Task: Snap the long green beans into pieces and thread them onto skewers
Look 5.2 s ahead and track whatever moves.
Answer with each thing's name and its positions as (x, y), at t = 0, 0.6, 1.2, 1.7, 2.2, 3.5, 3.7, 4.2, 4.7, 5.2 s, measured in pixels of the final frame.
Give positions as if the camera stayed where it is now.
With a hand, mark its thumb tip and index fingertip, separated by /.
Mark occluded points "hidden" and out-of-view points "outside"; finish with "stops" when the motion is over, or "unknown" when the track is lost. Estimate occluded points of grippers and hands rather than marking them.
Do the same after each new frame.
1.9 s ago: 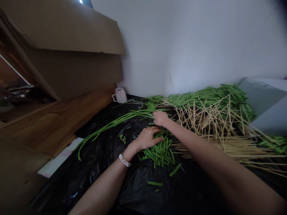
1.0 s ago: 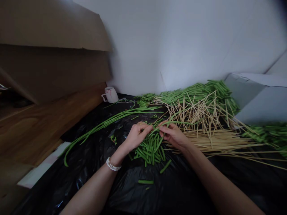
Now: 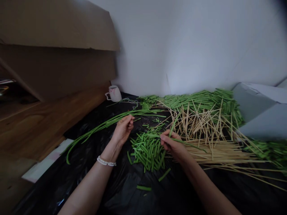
long green bean: (178, 141) (177, 140) (177, 134) (173, 142) (172, 140) (170, 134) (173, 132) (170, 136) (168, 133) (170, 134)
left hand: (134, 117)/(134, 117) (158, 142)/(158, 143) (157, 138)/(154, 139) (151, 127)/(150, 129) (160, 138)/(155, 138) (162, 134)/(160, 138) (161, 139)/(160, 140) (147, 122)/(145, 126) (162, 141)/(157, 139) (159, 136)/(158, 143)
right hand: (160, 136)/(162, 139) (160, 136)/(162, 138) (164, 133)/(166, 135) (155, 141)/(157, 141) (158, 139)/(159, 138) (158, 138)/(161, 142) (163, 133)/(165, 141) (158, 135)/(158, 143) (159, 135)/(162, 146) (163, 133)/(162, 145)

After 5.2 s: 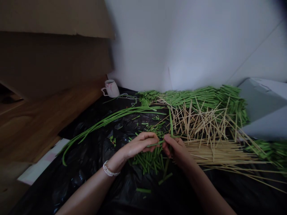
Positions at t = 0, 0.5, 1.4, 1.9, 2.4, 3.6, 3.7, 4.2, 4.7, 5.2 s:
long green bean: (172, 137) (169, 138) (184, 138) (179, 134) (177, 138) (177, 141) (176, 141) (182, 135) (179, 134) (181, 147)
left hand: (159, 139)/(158, 146) (162, 145)/(157, 150) (166, 148)/(165, 152) (157, 133)/(156, 138) (152, 130)/(152, 134) (155, 129)/(151, 135) (152, 127)/(149, 133) (162, 143)/(158, 143) (163, 142)/(161, 148) (156, 131)/(156, 136)
right hand: (164, 136)/(162, 148) (160, 140)/(162, 152) (186, 125)/(181, 131) (169, 134)/(167, 134) (165, 138)/(163, 140) (159, 143)/(158, 138) (159, 142)/(158, 140) (166, 136)/(164, 138) (169, 134)/(165, 134) (160, 142)/(157, 133)

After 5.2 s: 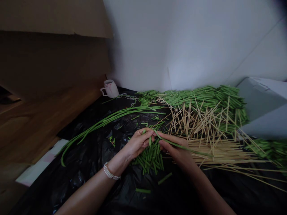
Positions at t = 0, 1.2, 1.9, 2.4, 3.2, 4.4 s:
long green bean: (180, 146) (171, 136) (175, 139) (171, 137) (167, 137) (155, 142)
left hand: (155, 131)/(155, 136) (160, 141)/(157, 147) (157, 134)/(155, 139) (152, 127)/(149, 135) (161, 141)/(158, 146) (157, 133)/(155, 139)
right hand: (160, 142)/(157, 133) (166, 135)/(165, 137) (163, 139)/(161, 137) (162, 139)/(156, 140) (163, 137)/(160, 139) (157, 146)/(153, 142)

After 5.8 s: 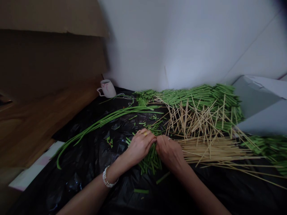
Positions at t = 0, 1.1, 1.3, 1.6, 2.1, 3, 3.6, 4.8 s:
bunch of long green beans: (102, 121) (102, 121) (102, 121) (102, 121) (103, 119) (118, 81) (127, 114) (123, 112)
left hand: (155, 139)/(155, 143) (141, 123)/(142, 125) (133, 113)/(134, 111) (130, 114)/(132, 108) (129, 110)/(129, 107) (120, 84)/(117, 83) (135, 117)/(136, 110) (179, 177)/(181, 174)
right hand: (160, 141)/(157, 144) (163, 138)/(160, 133) (163, 139)/(159, 133) (163, 139)/(159, 134) (163, 139)/(159, 136) (163, 140)/(159, 137) (163, 140)/(159, 137) (162, 135)/(160, 127)

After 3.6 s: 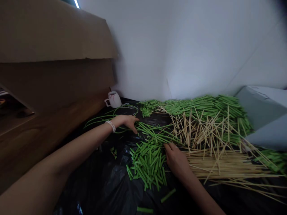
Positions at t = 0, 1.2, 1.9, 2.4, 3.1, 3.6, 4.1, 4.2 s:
long green bean: hidden (184, 160) (155, 133) (179, 143) (196, 156) (198, 156) (194, 164) (194, 163)
left hand: (140, 126)/(140, 120) (185, 194)/(187, 191) (143, 132)/(144, 132) (151, 141)/(151, 139) (157, 150)/(159, 148) (155, 149)/(154, 150) (152, 143)/(152, 145) (152, 144)/(154, 142)
right hand: (168, 151)/(164, 148) (166, 147)/(164, 138) (197, 133)/(188, 133) (176, 141)/(173, 141) (165, 148)/(165, 149) (168, 145)/(167, 146) (161, 149)/(162, 151) (161, 149)/(162, 151)

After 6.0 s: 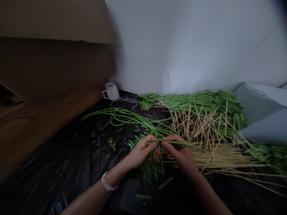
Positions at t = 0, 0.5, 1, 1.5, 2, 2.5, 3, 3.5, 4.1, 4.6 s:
long green bean: (185, 145) (182, 164) (187, 153) (187, 148) (187, 147) (182, 159) (180, 167) (182, 163) (177, 176) (180, 163)
left hand: (159, 143)/(158, 146) (155, 138)/(155, 144) (146, 130)/(147, 133) (158, 140)/(156, 143) (161, 147)/(158, 153) (155, 137)/(153, 144) (155, 138)/(156, 143) (156, 137)/(159, 144) (156, 138)/(157, 144) (152, 134)/(151, 143)
right hand: (163, 143)/(164, 142) (156, 150)/(151, 144) (158, 146)/(155, 147) (161, 143)/(161, 144) (160, 145)/(160, 144) (157, 149)/(153, 140) (158, 149)/(152, 142) (162, 144)/(158, 140) (156, 151)/(152, 145) (159, 147)/(156, 145)

